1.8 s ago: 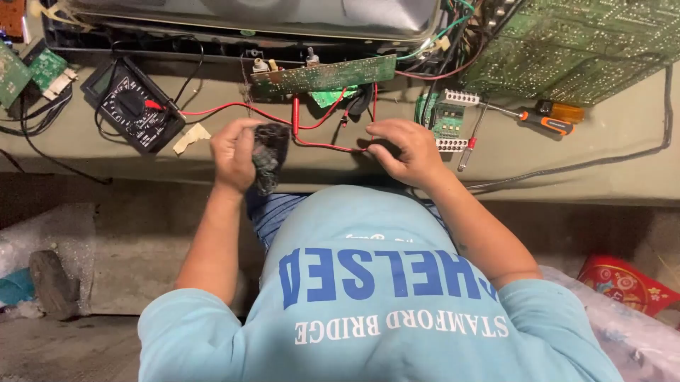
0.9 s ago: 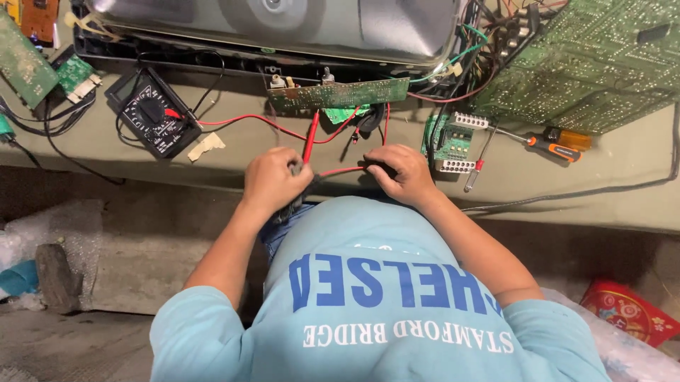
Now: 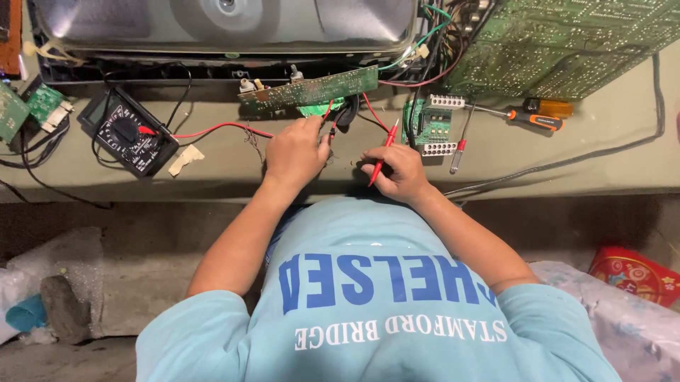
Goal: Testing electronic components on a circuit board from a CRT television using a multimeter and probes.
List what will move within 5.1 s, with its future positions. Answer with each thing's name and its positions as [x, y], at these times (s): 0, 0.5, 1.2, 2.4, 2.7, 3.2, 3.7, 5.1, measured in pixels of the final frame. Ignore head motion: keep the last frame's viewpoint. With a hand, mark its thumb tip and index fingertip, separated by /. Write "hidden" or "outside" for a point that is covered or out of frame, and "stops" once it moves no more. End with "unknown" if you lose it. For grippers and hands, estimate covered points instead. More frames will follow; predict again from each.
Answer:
dark frayed cloth: [322, 152] [325, 150] [307, 159] [174, 176] [11, 190] [19, 136] [26, 90] [26, 90]
red multimeter probe: [382, 155] [378, 150] [377, 151] [434, 125] [393, 140] [378, 144] [376, 146] [386, 147]
black multimeter probe: [143, 112] [143, 112] [143, 112] [143, 112] [143, 112] [143, 112] [143, 112] [311, 144]
left hand: [325, 141]/[319, 127] [325, 137]/[318, 127] [315, 121]/[311, 121] [152, 135]/[148, 128] outside unknown
right hand: [362, 165]/[364, 156] [359, 161]/[360, 152] [359, 163]/[360, 153] [430, 166]/[411, 147] [393, 161]/[379, 150] [374, 157]/[365, 147] [371, 155]/[363, 149] [380, 151]/[366, 140]

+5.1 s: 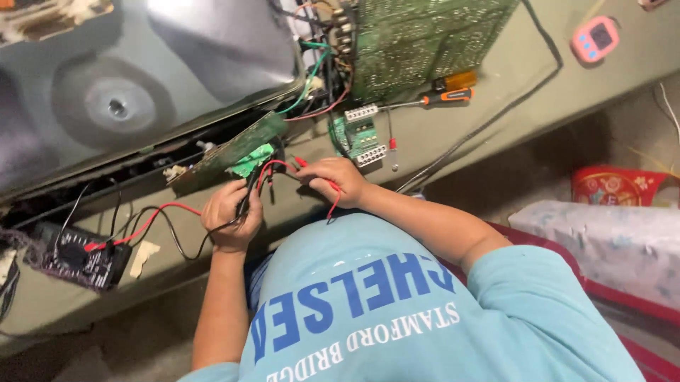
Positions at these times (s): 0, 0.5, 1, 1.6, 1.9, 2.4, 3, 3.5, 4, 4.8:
red multimeter probe: [316, 173] [321, 177] [290, 165] [287, 131] [290, 131] [298, 129] [293, 149] [297, 175] stops
black multimeter probe: [246, 197] [253, 206] [249, 193] [132, 228] [135, 220] [129, 207] [191, 217] [248, 199] [261, 203] [263, 205]
left hand: [255, 189]/[247, 191] [266, 184]/[263, 181] [259, 178]/[254, 173] [133, 220]/[130, 208] [126, 206]/[119, 191] [114, 205]/[121, 183] [194, 216]/[195, 191] [261, 187]/[259, 181] [272, 188]/[269, 190] [274, 192]/[270, 193]
right hand: [312, 179]/[297, 173] [316, 179]/[299, 173] [286, 178]/[276, 163] [271, 142]/[267, 132] [275, 140]/[271, 133] [280, 137]/[283, 135] [278, 165]/[278, 154] [291, 194]/[284, 183] [288, 189]/[279, 182] [287, 186]/[282, 179]

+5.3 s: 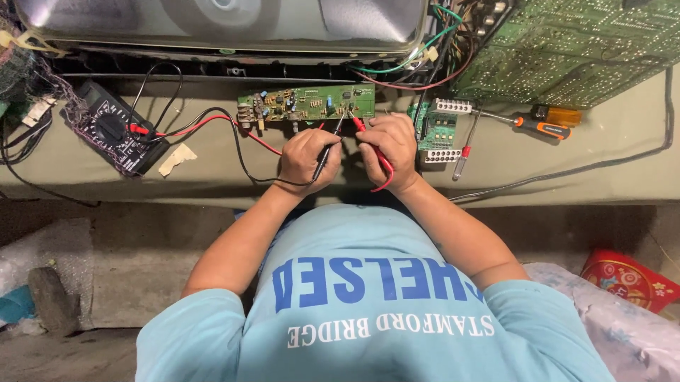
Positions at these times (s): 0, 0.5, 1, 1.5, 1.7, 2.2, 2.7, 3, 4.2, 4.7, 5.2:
left hand: [342, 144]/[339, 143] [334, 139]/[334, 136] [339, 137]/[342, 130] [340, 135]/[342, 130] [342, 135]/[342, 131] [342, 134]/[343, 131] [342, 134]/[344, 130] [340, 135]/[343, 130] [343, 138]/[344, 137] [344, 135]/[347, 135] [347, 131]/[347, 133]
right hand: [362, 147]/[357, 137] [363, 142]/[358, 134] [363, 142]/[358, 134] [361, 142]/[357, 134] [356, 144]/[354, 136] [352, 143]/[350, 132] [353, 141]/[349, 133] [357, 140]/[352, 131] [361, 141]/[362, 134] [357, 138]/[360, 133] [355, 132]/[358, 131]

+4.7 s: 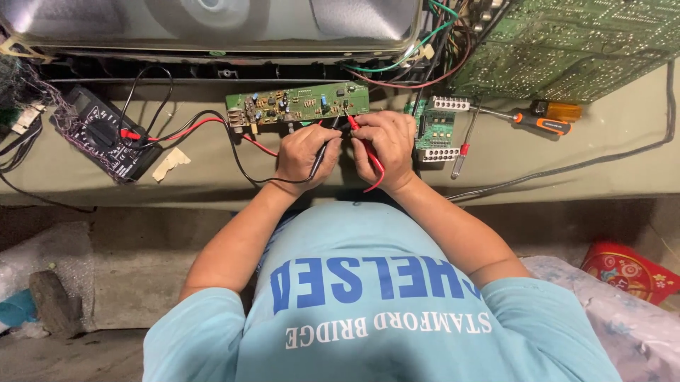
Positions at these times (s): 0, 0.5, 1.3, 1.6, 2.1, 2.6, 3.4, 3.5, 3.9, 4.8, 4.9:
red multimeter probe: [364, 142] [362, 141] [368, 141] [370, 137] [367, 140] [376, 130] [370, 134] stops
black multimeter probe: [321, 153] [323, 149] [320, 152] [322, 151] [323, 152] [324, 152] [323, 153] [323, 153] [315, 161] [299, 161] [300, 162]
left hand: [339, 137]/[342, 137] [342, 133]/[342, 135] [340, 135]/[340, 139] [340, 136]/[340, 140] [342, 135]/[340, 140] [343, 136]/[341, 141] [342, 135]/[341, 142] [343, 136]/[341, 142] [330, 146]/[333, 142] [308, 146]/[305, 141] [308, 145]/[305, 141]
right hand: [352, 140]/[356, 135] [350, 134]/[353, 133] [357, 138]/[359, 134] [357, 135]/[360, 131] [355, 135]/[359, 134] [366, 121]/[367, 125] [359, 128]/[360, 127] stops

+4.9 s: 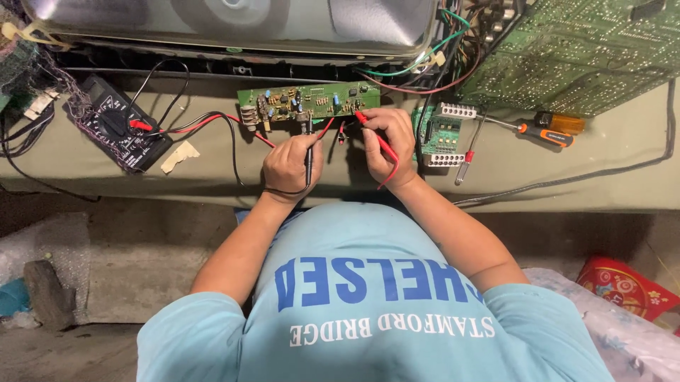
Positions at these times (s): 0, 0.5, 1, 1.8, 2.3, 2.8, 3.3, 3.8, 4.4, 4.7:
red multimeter probe: [376, 136] [376, 137] [372, 148] [352, 130] [353, 128] [354, 128] [374, 143] stops
black multimeter probe: [309, 159] [311, 157] [308, 158] [319, 148] [320, 147] [320, 147] [318, 156] [317, 156] [308, 153] [307, 217]
left hand: [318, 143]/[315, 139] [317, 142]/[316, 143] [314, 142]/[314, 142] [330, 133]/[332, 123] [331, 133]/[333, 125] [330, 133]/[332, 127] [331, 141]/[336, 136] [332, 140]/[336, 137] [318, 139]/[326, 130] [333, 192]/[358, 181]
right hand: [365, 129]/[366, 129] [365, 131]/[365, 127] [358, 143]/[359, 136] [342, 133]/[340, 126] [344, 125]/[343, 124] [347, 118]/[348, 122] [363, 139]/[362, 135] [363, 138]/[358, 130] stops

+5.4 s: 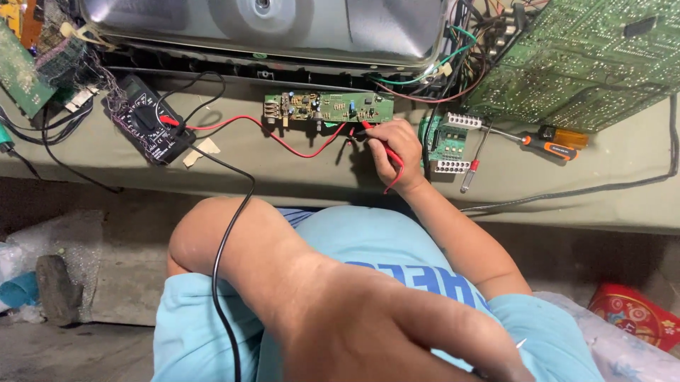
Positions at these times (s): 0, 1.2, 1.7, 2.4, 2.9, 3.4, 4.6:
black multimeter probe: hidden hidden [313, 158] [322, 159] [336, 152] stops
left hand: outside [440, 364]/[456, 334] [328, 143]/[329, 141] [337, 147]/[338, 141] [348, 150]/[344, 143] [349, 140]/[343, 138] [351, 142]/[345, 142]

